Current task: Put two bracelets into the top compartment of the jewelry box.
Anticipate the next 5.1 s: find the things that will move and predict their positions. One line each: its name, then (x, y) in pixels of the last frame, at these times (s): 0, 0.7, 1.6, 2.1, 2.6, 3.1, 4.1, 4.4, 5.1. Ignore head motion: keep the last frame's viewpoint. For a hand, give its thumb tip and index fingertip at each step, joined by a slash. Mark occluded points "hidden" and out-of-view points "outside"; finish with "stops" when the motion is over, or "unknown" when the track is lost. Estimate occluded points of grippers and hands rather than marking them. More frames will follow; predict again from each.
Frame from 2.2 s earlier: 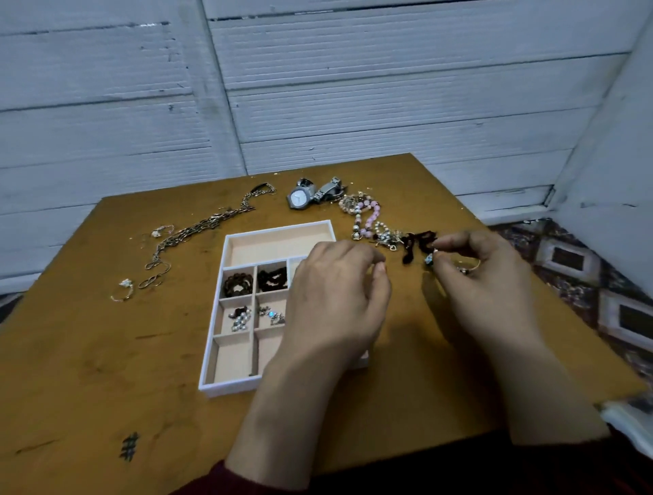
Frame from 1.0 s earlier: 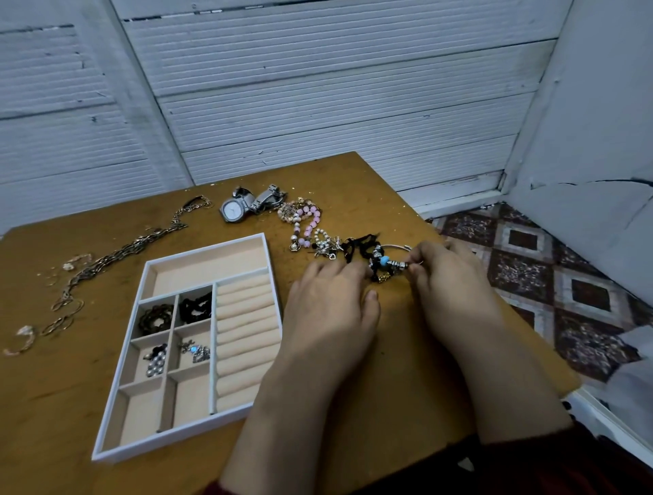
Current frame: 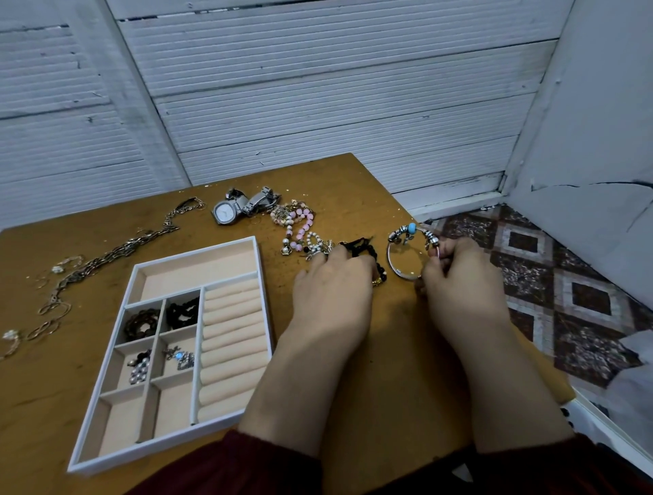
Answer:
silver bangle with blue bead: (412, 252) (415, 251) (288, 247) (147, 237) (147, 249) (170, 277) (160, 281) (153, 283) (141, 289)
black beaded bracelet with gold charm: (377, 272) (376, 256) (163, 253) (54, 270) (61, 263) (70, 262) (74, 256) (73, 256) (69, 257)
left hand: (362, 276)/(375, 256) (366, 239)/(376, 233) (140, 219)/(149, 212) (30, 243)/(28, 236) (38, 244)/(37, 233) (52, 247)/(55, 238) (63, 250)/(66, 239) (60, 250)/(62, 239) (54, 250)/(57, 237)
right hand: (436, 252)/(433, 249) (440, 251)/(432, 246) (318, 246)/(308, 240) (192, 231)/(172, 230) (172, 223)/(153, 232) (190, 251)/(176, 250) (162, 264)/(156, 262) (169, 265)/(160, 272) (144, 273)/(140, 273)

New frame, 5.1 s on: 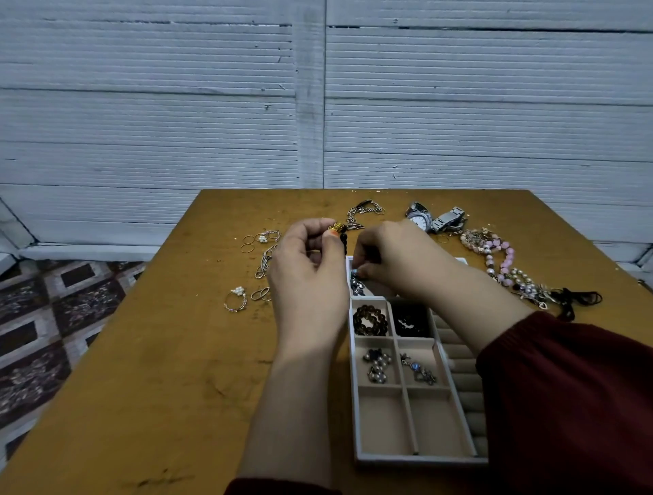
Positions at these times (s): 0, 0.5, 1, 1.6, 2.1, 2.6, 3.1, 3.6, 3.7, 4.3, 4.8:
silver bangle with blue bead: (358, 282) (361, 280) (371, 280) (371, 281) (369, 282) (371, 282) (380, 283) stops
black beaded bracelet with gold charm: (343, 240) (341, 240) (342, 241) (343, 241) (343, 242) (346, 242) (369, 274) (413, 355) (410, 367) (406, 403) (410, 419)
left hand: (328, 229)/(336, 219) (327, 229)/(335, 219) (329, 229)/(337, 220) (329, 230)/(337, 221) (328, 230)/(337, 220) (332, 231)/(341, 220) (351, 250)/(366, 239) (383, 313)/(408, 306) (381, 327)/(407, 320) (383, 365)/(401, 356) (400, 387)/(410, 366)
right hand: (360, 267)/(357, 266) (378, 276)/(361, 276) (390, 277)/(389, 275) (396, 282)/(395, 270) (395, 277)/(392, 271) (401, 268)/(393, 268) (489, 313)/(483, 306) (594, 490)/(534, 357) outside/(538, 356) outside/(533, 357) (515, 491)/(531, 356)

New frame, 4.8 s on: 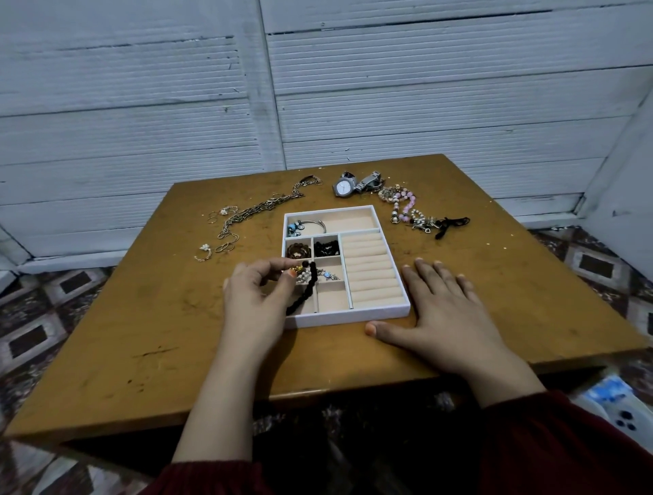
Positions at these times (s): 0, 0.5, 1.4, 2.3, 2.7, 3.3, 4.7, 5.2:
black beaded bracelet with gold charm: (304, 288) (307, 284) (318, 286) (302, 301) stops
left hand: (295, 268)/(303, 258) (302, 284)/(300, 287) (336, 282)/(330, 265) (290, 279)/(297, 274) (306, 290)/(297, 293) (295, 286)/(312, 284) (293, 271)/(292, 272) (293, 270)/(293, 270)
right hand: (369, 321)/(402, 257) (370, 325)/(401, 258) (369, 322)/(402, 258) (370, 325)/(401, 260) (370, 324)/(402, 258) (370, 326)/(401, 258) (327, 280)/(326, 269) (329, 279)/(329, 278)

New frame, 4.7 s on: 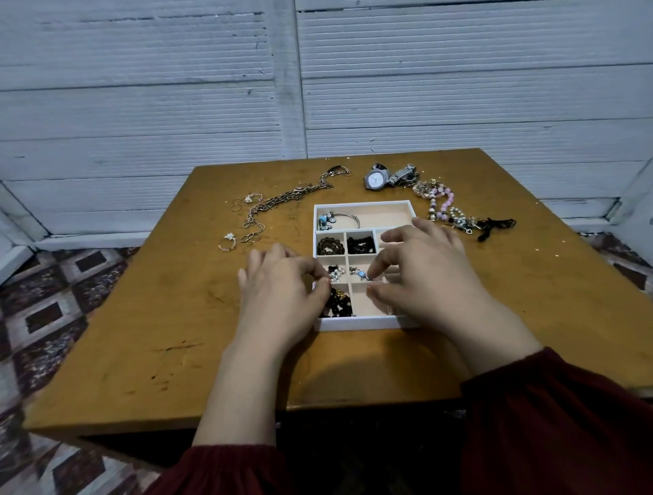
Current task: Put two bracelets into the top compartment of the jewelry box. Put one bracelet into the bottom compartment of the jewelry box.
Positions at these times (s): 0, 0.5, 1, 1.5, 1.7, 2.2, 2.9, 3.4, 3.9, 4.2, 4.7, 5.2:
left hand: (328, 268)/(326, 269) (328, 267)/(327, 267) (318, 260)/(313, 256) (312, 264)/(313, 261) (315, 274)/(308, 271) (340, 293)/(311, 273) (340, 291)/(313, 270) (335, 287)/(314, 269) (298, 240)/(294, 233) (251, 221)/(248, 216) (191, 208)/(196, 199) (197, 215)/(202, 205)
right hand: (365, 281)/(364, 268) (367, 279)/(366, 278) (344, 280)/(367, 294) (342, 287)/(359, 307) (343, 286)/(369, 312) (346, 291)/(370, 312) (339, 295)/(360, 285) (342, 298)/(358, 286) (327, 243)/(328, 249) (282, 220)/(280, 212) (240, 215)/(236, 208) (225, 230)/(238, 225)

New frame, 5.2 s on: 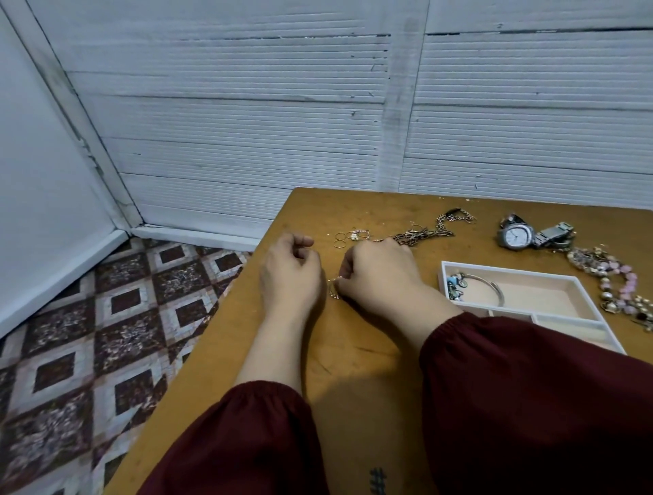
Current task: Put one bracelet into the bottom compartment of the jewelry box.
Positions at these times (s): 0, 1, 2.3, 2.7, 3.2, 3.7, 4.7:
small beaded hoop with white flower: (335, 289) (380, 247) (381, 248) (397, 236) (545, 302) outside outside
thin gold hoop with white flower: (358, 236) (358, 236) (365, 236) (371, 228) (452, 284) (577, 404) (564, 454)
left hand: (305, 251)/(312, 241) (355, 227)/(361, 220) (360, 226)/(366, 223) (361, 233)/(358, 216) (441, 288)/(442, 271) (559, 389)/(572, 374) (562, 415)/(549, 406)
right hand: (332, 274)/(346, 269) (382, 245)/(386, 241) (387, 241)/(384, 237) (396, 232)/(395, 224) (544, 299)/(548, 277) outside outside

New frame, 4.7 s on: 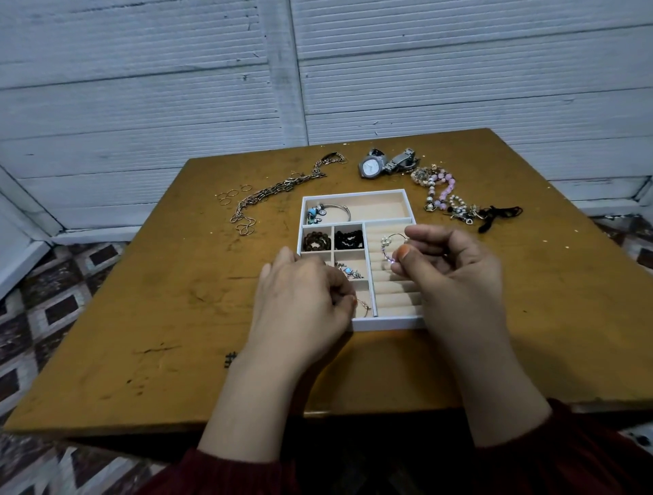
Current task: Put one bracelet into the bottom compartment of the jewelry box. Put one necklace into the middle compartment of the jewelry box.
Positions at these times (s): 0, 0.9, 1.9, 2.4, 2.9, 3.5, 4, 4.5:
small beaded hoop with white flower: (394, 248) (389, 250) (346, 302) (344, 306) (344, 305) hidden hidden hidden
left hand: (355, 283)/(354, 281) (269, 258)/(267, 248) (276, 268)/(260, 241) (276, 268)/(260, 240) (276, 267)/(261, 241) (279, 271)/(262, 244) (253, 250)/(249, 240) (206, 212)/(211, 202)
right hand: (398, 248)/(404, 231) (392, 248)/(397, 232) (349, 289)/(344, 291) (345, 290)/(334, 289) (347, 292)/(339, 289) (308, 282)/(301, 253) (245, 247)/(241, 231) (244, 199)/(235, 195)

